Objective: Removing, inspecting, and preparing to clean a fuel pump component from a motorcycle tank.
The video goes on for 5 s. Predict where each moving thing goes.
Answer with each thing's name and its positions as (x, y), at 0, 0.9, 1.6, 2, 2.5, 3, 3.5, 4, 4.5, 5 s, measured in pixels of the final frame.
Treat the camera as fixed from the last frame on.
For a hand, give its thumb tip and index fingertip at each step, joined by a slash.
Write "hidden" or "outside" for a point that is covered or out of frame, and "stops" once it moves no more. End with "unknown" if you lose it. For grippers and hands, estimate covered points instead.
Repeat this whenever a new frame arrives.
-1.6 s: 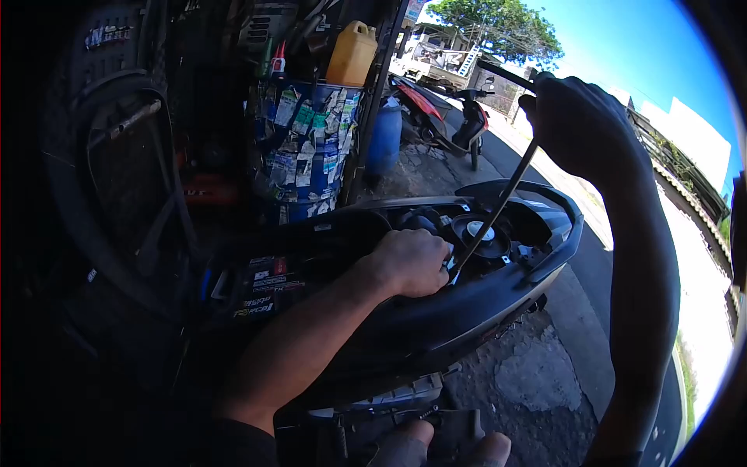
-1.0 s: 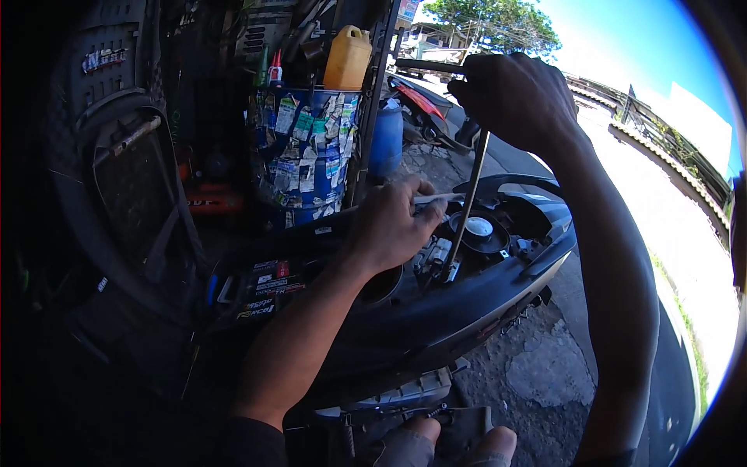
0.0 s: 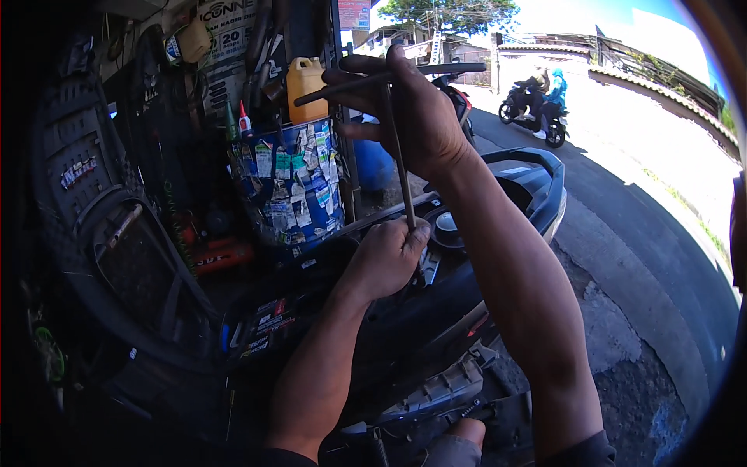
metal T-handle socket wrench: (397, 158) (352, 144) (333, 150) (345, 145) (348, 149) (347, 150) (349, 150) (357, 145) (361, 147) (351, 147)
left hand: (426, 229)/(419, 241) (406, 242)/(410, 243) (414, 243)/(403, 240) (413, 248)/(404, 248) (407, 247)/(404, 252) (405, 249)/(404, 254) (415, 264)/(411, 254) (402, 288)/(399, 263) (406, 288)/(404, 263) (400, 288)/(395, 251)
right hand: (399, 45)/(343, 70) (356, 69)/(361, 93) (342, 120)/(358, 112) (351, 109)/(350, 119) (361, 122)/(357, 136) (358, 132)/(355, 141) (361, 134)/(363, 146) (369, 134)/(370, 146) (371, 136)/(374, 151) (370, 139)/(378, 143)

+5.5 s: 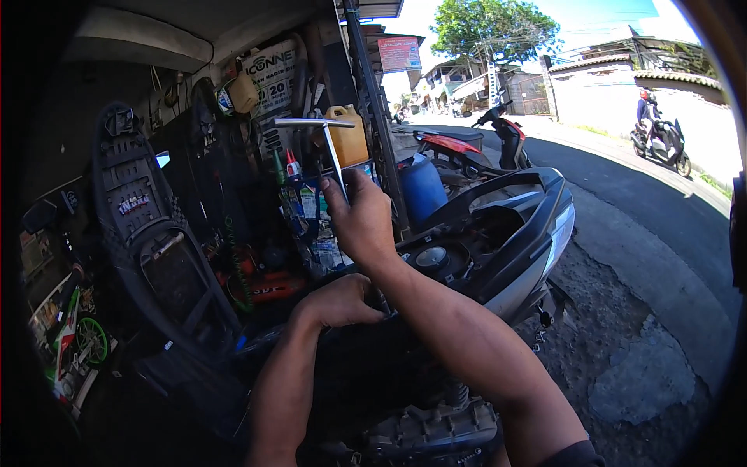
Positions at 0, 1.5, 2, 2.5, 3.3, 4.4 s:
metal T-handle socket wrench: (343, 187) hidden hidden hidden (366, 261) hidden
left hand: (379, 322)/(388, 287) (225, 454)/(233, 457) outside (257, 466)/(233, 424) outside (373, 317)/(403, 268)

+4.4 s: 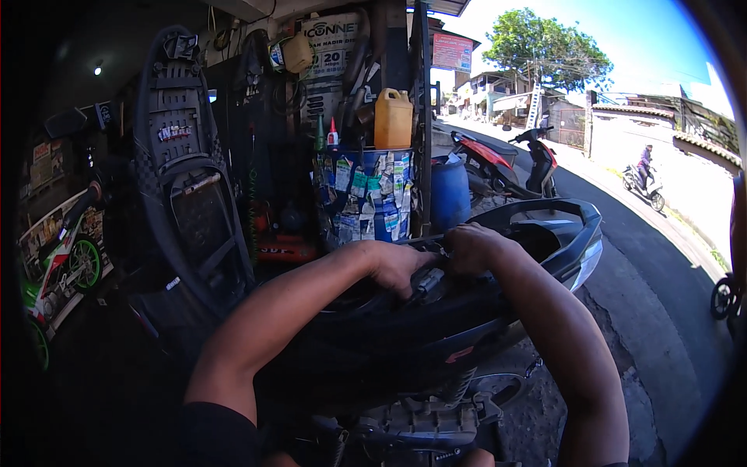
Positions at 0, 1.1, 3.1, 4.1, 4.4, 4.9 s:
left hand: (406, 300)/(440, 259) (392, 299)/(434, 261) outside (418, 301)/(451, 271) (408, 302)/(454, 272) (412, 308)/(453, 271)
right hand: (449, 267)/(454, 256) (446, 268)/(444, 255) (457, 253)/(457, 242) (458, 265)/(465, 258) stops

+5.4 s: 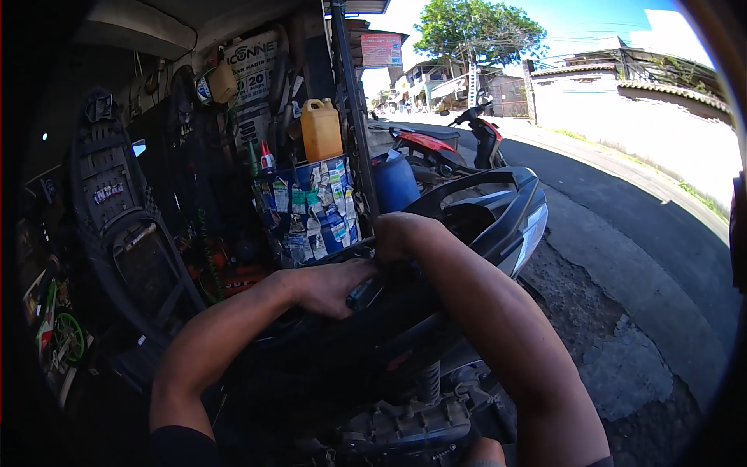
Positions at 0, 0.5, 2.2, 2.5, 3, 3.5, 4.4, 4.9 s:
white plastic fuel pump module: (363, 293) (359, 290) hidden (382, 282) (386, 289) (374, 289) stops
left hand: (357, 322)/(387, 270) (354, 320)/(377, 266) outside (220, 442)/(221, 438) (369, 299)/(368, 284) (352, 293)/(348, 293) (385, 318)/(368, 296) (395, 323)/(361, 295)
right hand: (386, 271)/(396, 262) (384, 276)/(395, 266) (389, 254)/(389, 235) (404, 261)/(406, 240) (392, 261)/(401, 244) (391, 263)/(399, 248) (393, 267)/(406, 256) (383, 268)/(391, 257)

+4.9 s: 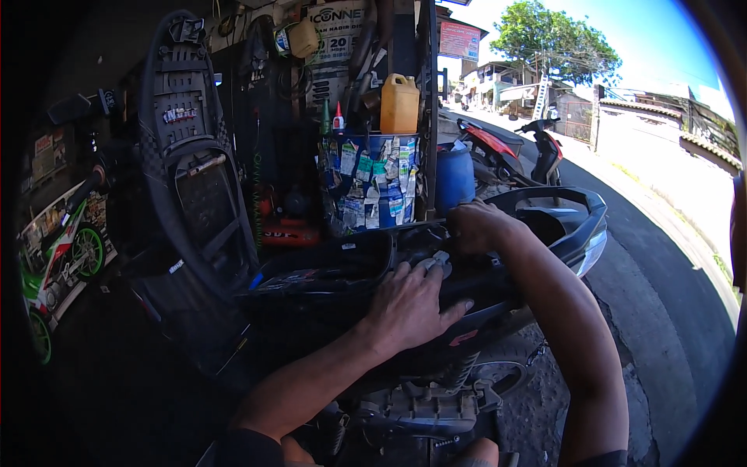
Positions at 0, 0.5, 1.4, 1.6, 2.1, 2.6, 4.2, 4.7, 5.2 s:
left hand: (464, 303)/(435, 270) (441, 281)/(428, 284) (434, 288)/(428, 286) (433, 289)/(428, 285) (431, 287)/(427, 286) (429, 288)/(422, 288) (358, 279)/(371, 274) (352, 278)/(365, 278) (357, 283)/(368, 285)
right hand: (456, 250)/(462, 242) (440, 278)/(435, 273) (441, 283)/(430, 276) (445, 281)/(430, 280) (442, 277)/(423, 274) (441, 281)/(427, 278) (440, 289)/(437, 286) (423, 294)/(416, 277) (406, 298)/(417, 288)

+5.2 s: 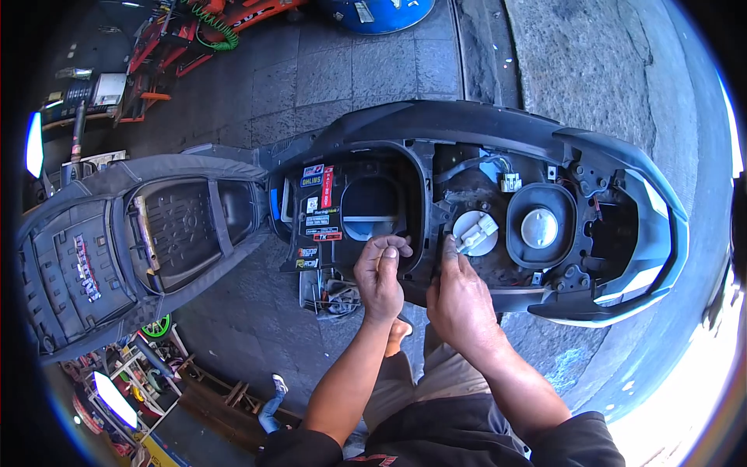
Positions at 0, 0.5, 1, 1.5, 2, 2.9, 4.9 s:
left hand: (389, 249)/(401, 242) (408, 248)/(410, 239) (437, 262)/(411, 214) (441, 264)/(412, 219) (440, 260)/(411, 220) (495, 260)/(475, 216) (526, 230)/(498, 178)
right hand: (440, 287)/(455, 241) (438, 296)/(454, 244) (440, 291)/(450, 239) (463, 268)/(465, 235) (482, 259)/(482, 232) (521, 239)/(508, 191) unknown

